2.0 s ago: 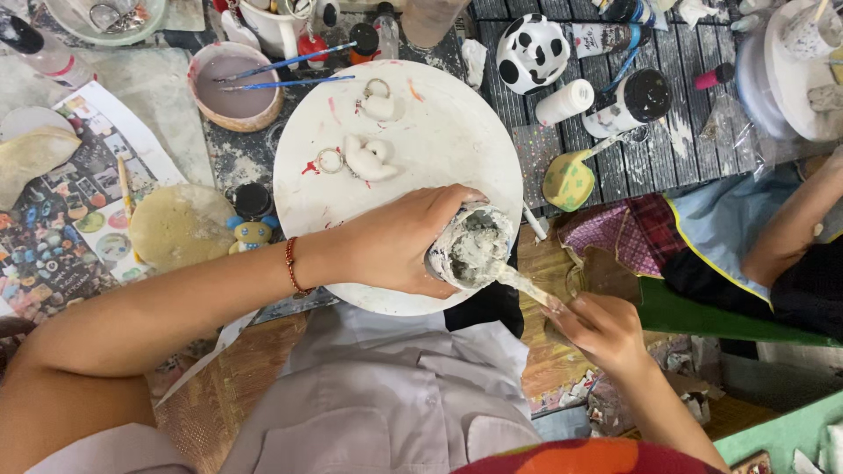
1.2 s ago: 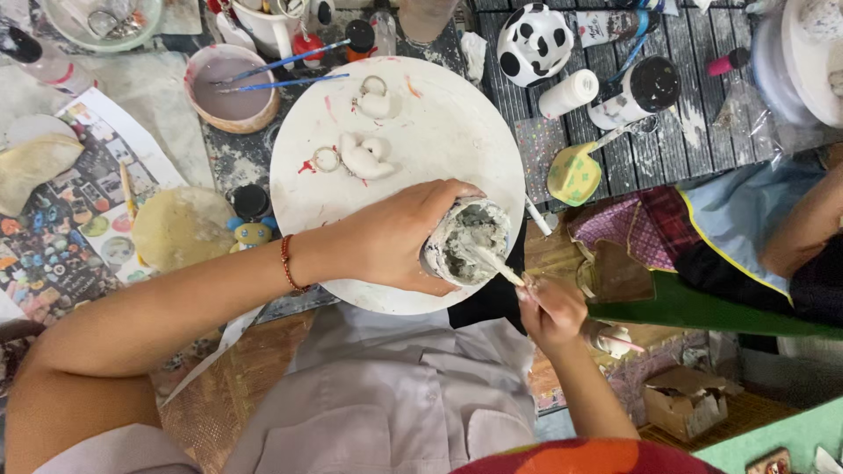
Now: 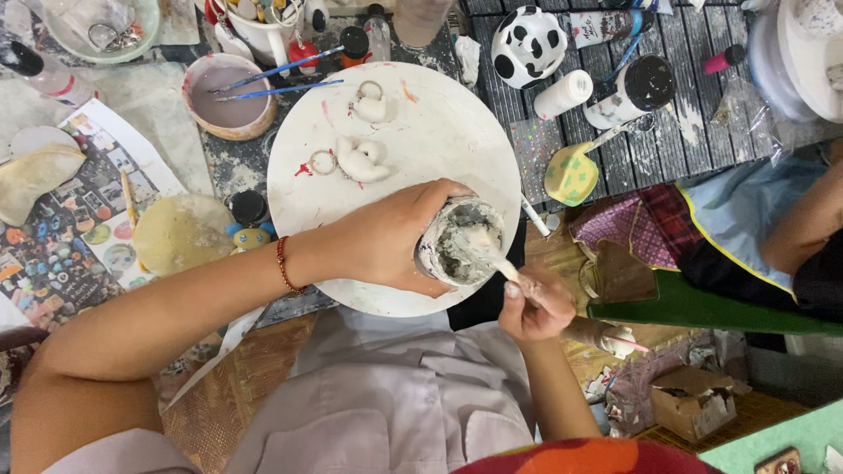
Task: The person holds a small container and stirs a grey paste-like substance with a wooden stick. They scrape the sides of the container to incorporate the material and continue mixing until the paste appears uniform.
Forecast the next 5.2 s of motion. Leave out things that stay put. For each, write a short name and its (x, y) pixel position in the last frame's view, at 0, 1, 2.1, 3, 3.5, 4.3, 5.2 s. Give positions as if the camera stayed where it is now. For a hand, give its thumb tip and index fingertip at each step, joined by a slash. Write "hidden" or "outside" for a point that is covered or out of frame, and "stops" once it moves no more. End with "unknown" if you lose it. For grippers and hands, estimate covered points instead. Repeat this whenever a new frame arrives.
wooden stick: (507, 269) (525, 289) (503, 278) (522, 296) (530, 283) (500, 285) (507, 290)
left hand: (453, 290)/(470, 199) (452, 291)/(477, 202) (451, 289)/(476, 201) (448, 290)/(476, 203) (443, 296)/(466, 205) (444, 293)/(454, 199) (445, 293)/(453, 199)
right hand: (513, 283)/(525, 279) (549, 306)/(557, 319) (513, 286)/(520, 294) (548, 316)/(552, 320) (529, 303)/(552, 303) (504, 305)/(519, 305) (515, 310)/(526, 315)

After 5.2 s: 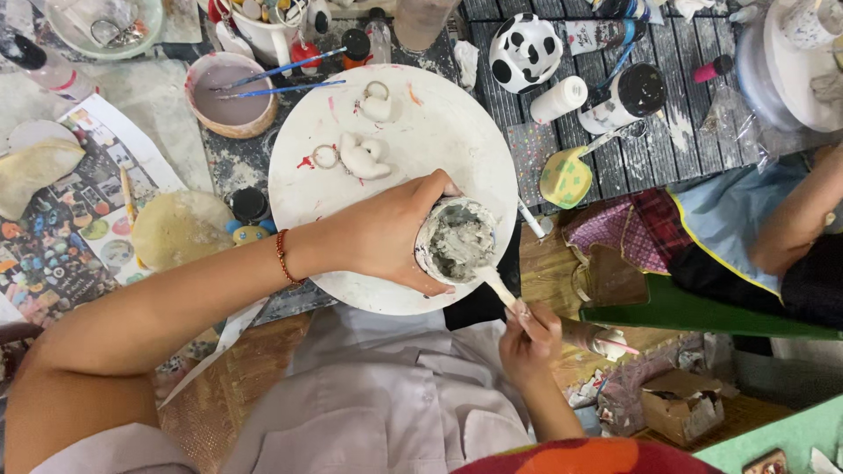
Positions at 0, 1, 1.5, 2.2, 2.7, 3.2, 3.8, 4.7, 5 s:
wooden stick: (503, 291) (525, 235) (488, 239) (478, 265) (486, 285) (541, 259) (524, 266) (520, 246) (505, 236)
lump of grey paste: (462, 242) (464, 253) (463, 252) (463, 253) (471, 255) (470, 257) (464, 262) (474, 251) (476, 246)
left hand: (444, 292)/(453, 200) (444, 293)/(478, 207) (443, 291)/(478, 204) (441, 299)/(477, 214) (437, 300)/(479, 214) (444, 301)/(472, 217) (440, 300)/(470, 214) (452, 300)/(464, 208) (456, 299)/(457, 201)
right hand: (511, 311)/(522, 315) (586, 268)/(588, 254) (530, 271)/(533, 259) (537, 285)/(523, 268) (566, 303)/(536, 280) (602, 302)/(592, 278) (552, 285)/(552, 279) (549, 291)/(552, 279) (536, 296)/(526, 268)

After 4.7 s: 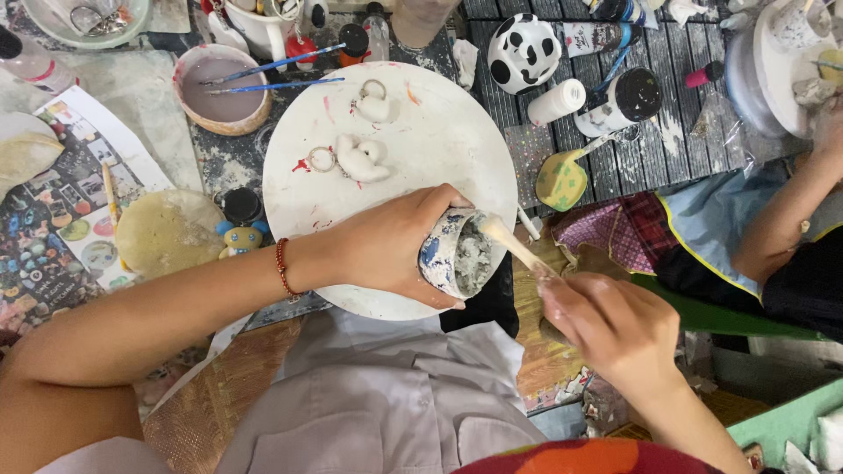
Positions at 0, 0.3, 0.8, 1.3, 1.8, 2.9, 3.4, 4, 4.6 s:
small paste-smeared container: (462, 253) (463, 249) (455, 256) (454, 262) (456, 265) (454, 245) (454, 251) (462, 245) (443, 190)
wooden stick: (520, 250) (505, 240) (529, 249) (542, 240) (531, 251) (501, 241) (491, 276) (515, 287) (560, 190)
lump of grey paste: (474, 255) (476, 250) (470, 258) (468, 264) (464, 272) (473, 252) (477, 254) (503, 246) (503, 240)
left hand: (452, 306)/(464, 211) (455, 305)/(457, 204) (447, 308)/(465, 212) (441, 307)/(479, 224) (432, 309)/(483, 232) (452, 296)/(474, 204) (450, 301)/(476, 208) (455, 293)/(477, 197) (453, 243)/(433, 139)
right hand: (548, 295)/(553, 284) (536, 301)/(527, 273) (562, 287)/(562, 263) (586, 248)/(575, 241) (560, 254)/(563, 246) (539, 286)/(533, 269) (507, 280)/(503, 277) (537, 296)/(530, 289) (567, 219)/(566, 216)

